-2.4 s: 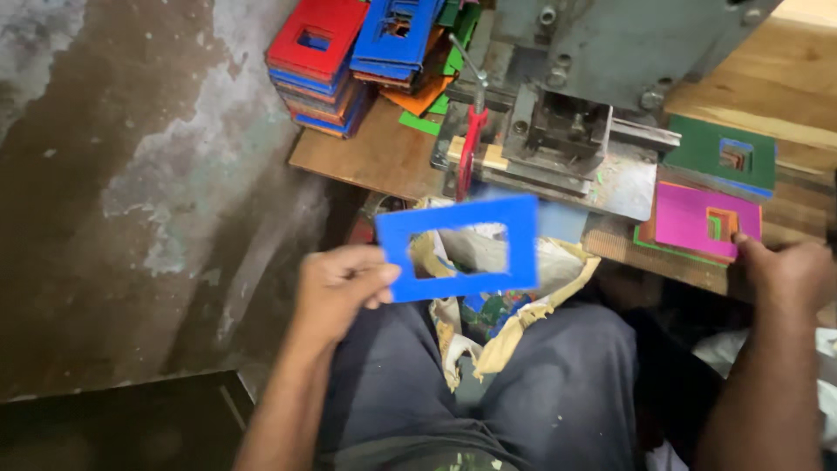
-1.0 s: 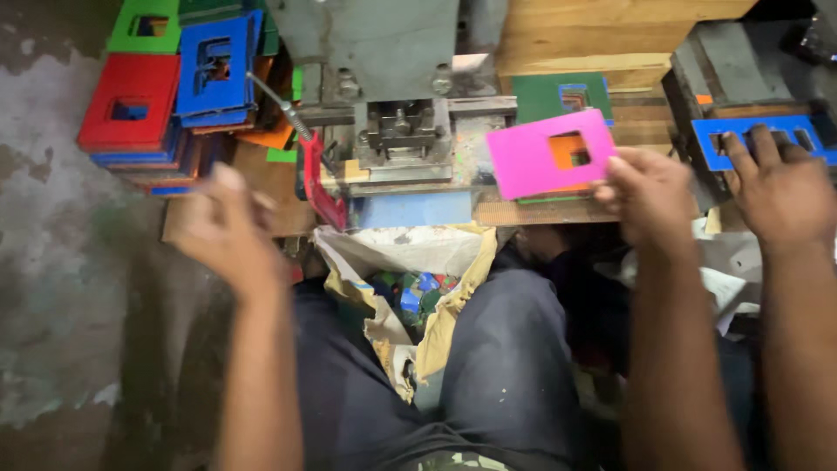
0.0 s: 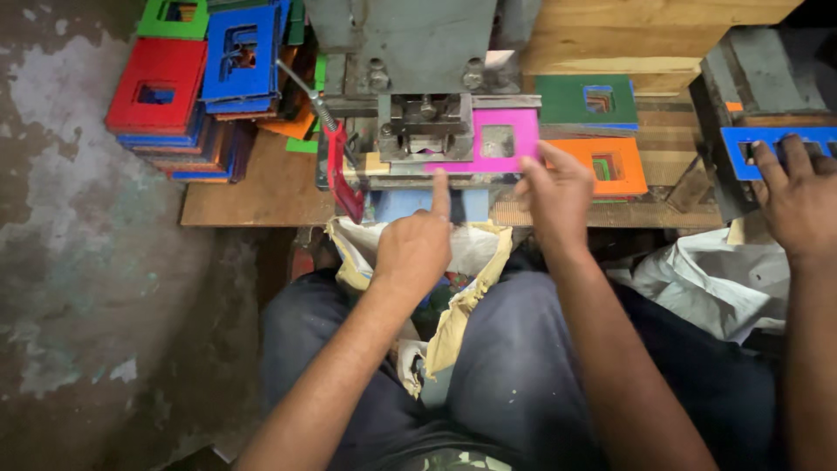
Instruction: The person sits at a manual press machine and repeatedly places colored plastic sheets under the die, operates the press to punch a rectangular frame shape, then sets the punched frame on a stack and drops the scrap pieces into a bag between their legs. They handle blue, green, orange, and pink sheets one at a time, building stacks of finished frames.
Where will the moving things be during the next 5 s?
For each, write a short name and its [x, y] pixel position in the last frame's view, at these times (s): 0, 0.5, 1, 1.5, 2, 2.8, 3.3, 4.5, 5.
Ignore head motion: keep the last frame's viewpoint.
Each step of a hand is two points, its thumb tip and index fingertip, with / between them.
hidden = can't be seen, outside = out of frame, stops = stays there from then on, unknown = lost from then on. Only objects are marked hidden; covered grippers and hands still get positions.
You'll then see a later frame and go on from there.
pink plastic sheet: [481, 141] [446, 142] [447, 142] [448, 142] [448, 142] [449, 141] [500, 215] [235, 51] [242, 41]
orange plastic sheet: [592, 167] [592, 167] [592, 167] [592, 167] [592, 167] [592, 167] [592, 167] [603, 169] [638, 131]
left hand: [443, 229]/[433, 170] [413, 232]/[393, 168] [419, 231]/[392, 170] [436, 274]/[429, 236] [419, 288]/[424, 288] [421, 289]/[424, 287] [413, 274]/[427, 270] [225, 75]/[236, 88] [225, 60]/[233, 94]
right hand: [524, 163]/[531, 143] [490, 176]/[497, 142] [488, 181]/[500, 144] [488, 172]/[516, 147] [499, 156]/[515, 144] [492, 142]/[504, 134] [551, 220]/[546, 210] [623, 169]/[644, 176] [691, 157]/[686, 154]

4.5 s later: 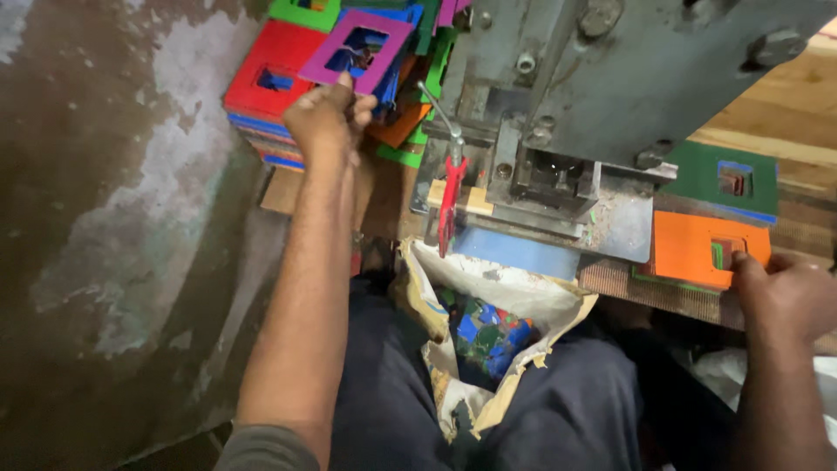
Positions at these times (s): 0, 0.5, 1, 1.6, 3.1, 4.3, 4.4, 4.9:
orange plastic sheet: [709, 251] [780, 231] [642, 227] [594, 205] [553, 199] [552, 198] [552, 198] [567, 221]
left hand: [342, 75]/[349, 90] [351, 63]/[349, 99] [585, 301]/[595, 248] [527, 287]/[539, 225] [505, 282]/[493, 216] [508, 286]/[493, 220] [508, 287]/[493, 220] [513, 295]/[500, 237]
right hand: [737, 260]/[759, 273] outside [693, 261]/[689, 236] [635, 249]/[652, 242] [587, 236]/[612, 216] [598, 219]/[592, 211] [597, 218]/[595, 209] [620, 242]/[622, 230]

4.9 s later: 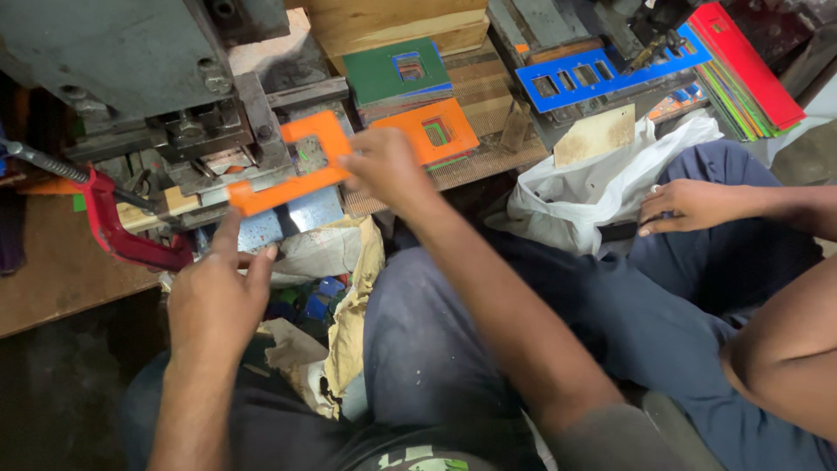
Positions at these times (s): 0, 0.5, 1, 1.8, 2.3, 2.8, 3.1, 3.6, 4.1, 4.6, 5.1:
orange plastic sheet: [290, 165] [320, 322] [314, 331] stops
left hand: [271, 255]/[229, 212] [267, 346]/[273, 331] [266, 352]/[269, 345] [258, 348]/[260, 340] [259, 347]/[262, 340] [258, 346]/[260, 339] [254, 350]/[255, 342] [254, 352]/[258, 343] [257, 349]/[259, 341] stops
right hand: [338, 158]/[340, 147] [389, 317]/[381, 305] [385, 330]/[392, 294] [388, 338]/[396, 295] stops

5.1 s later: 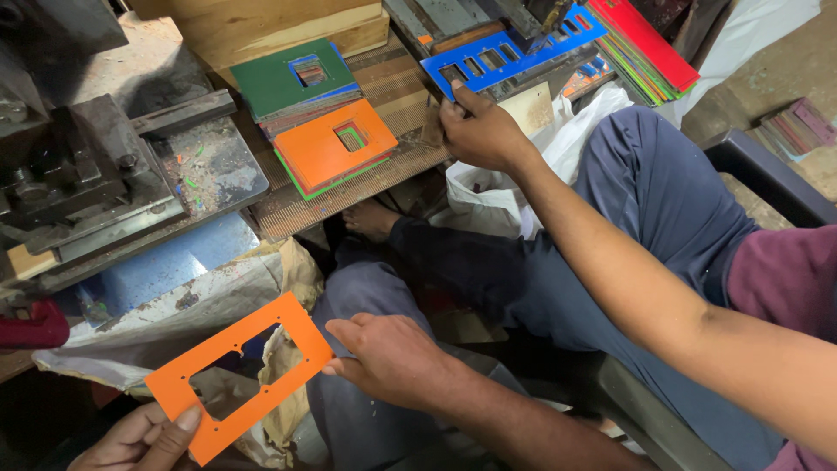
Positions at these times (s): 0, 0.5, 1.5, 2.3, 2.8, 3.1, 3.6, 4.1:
orange plastic sheet: [241, 377] [242, 378] [232, 375] [234, 380] [198, 371] [81, 388] outside outside
left hand: [184, 408]/[186, 401] [186, 410]/[189, 400] [183, 411]/[185, 403] [164, 413]/[164, 408] [161, 409]/[170, 399] [63, 449]/[83, 441] outside outside
right hand: [327, 374]/[332, 324] [329, 375]/[334, 325] [329, 372]/[335, 335] [318, 396]/[322, 307] [309, 377]/[292, 301] [236, 332]/[213, 296] [218, 382]/[187, 344] [321, 319]/[308, 293]

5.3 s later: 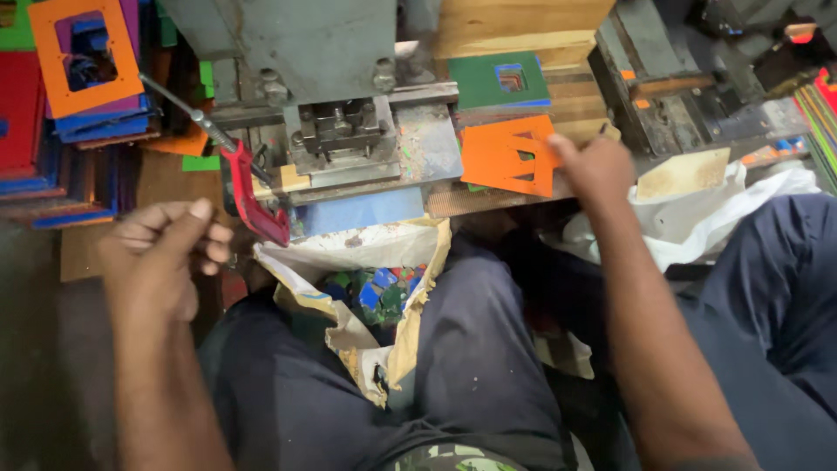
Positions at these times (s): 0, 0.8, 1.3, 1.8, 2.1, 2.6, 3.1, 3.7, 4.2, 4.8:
orange plastic sheet: [510, 152] [550, 125] [447, 137] [430, 132] [412, 135] [369, 143] [361, 149] [362, 148] [366, 144] [366, 140]
left hand: [197, 208]/[204, 213] [329, 271]/[332, 267] [414, 228]/[402, 162] [385, 232]/[390, 168] [383, 245]/[366, 170] [360, 241]/[326, 177] [362, 244]/[313, 179] [365, 243]/[316, 179] stops
right hand: [551, 143]/[580, 165] [595, 148]/[591, 156] [496, 142]/[484, 138] [473, 157]/[482, 118] [456, 161]/[468, 123] [409, 168]/[424, 137] [398, 170]/[417, 134] [400, 169]/[422, 132] [407, 166]/[425, 127] [416, 151]/[414, 143]

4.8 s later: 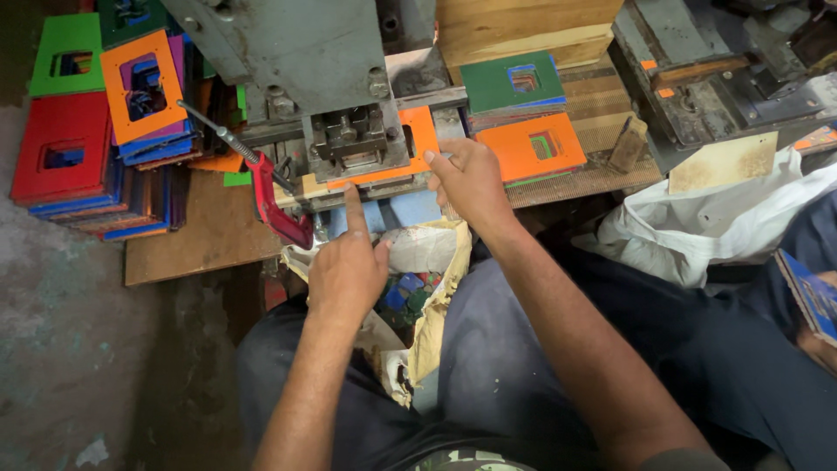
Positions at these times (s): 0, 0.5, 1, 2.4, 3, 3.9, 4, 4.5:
orange plastic sheet: [381, 148] [380, 147] [416, 228] [142, 84] stops
orange plastic sheet: [530, 148] [530, 148] [530, 148] [560, 141] [461, 142] [391, 147] [381, 149] [390, 152]
left hand: [387, 246]/[340, 186] [389, 248]/[340, 189] [367, 240]/[376, 249] [147, 121]/[151, 146] [432, 229]/[415, 174] [371, 245]/[340, 182] [363, 247]/[331, 186] [375, 243]/[325, 190]
right hand: [428, 155]/[428, 148] [429, 153]/[426, 148] [482, 220]/[476, 223] [595, 118]/[604, 141] [510, 140]/[498, 136] [434, 174]/[446, 148] [427, 178]/[442, 157] [422, 174]/[436, 150]

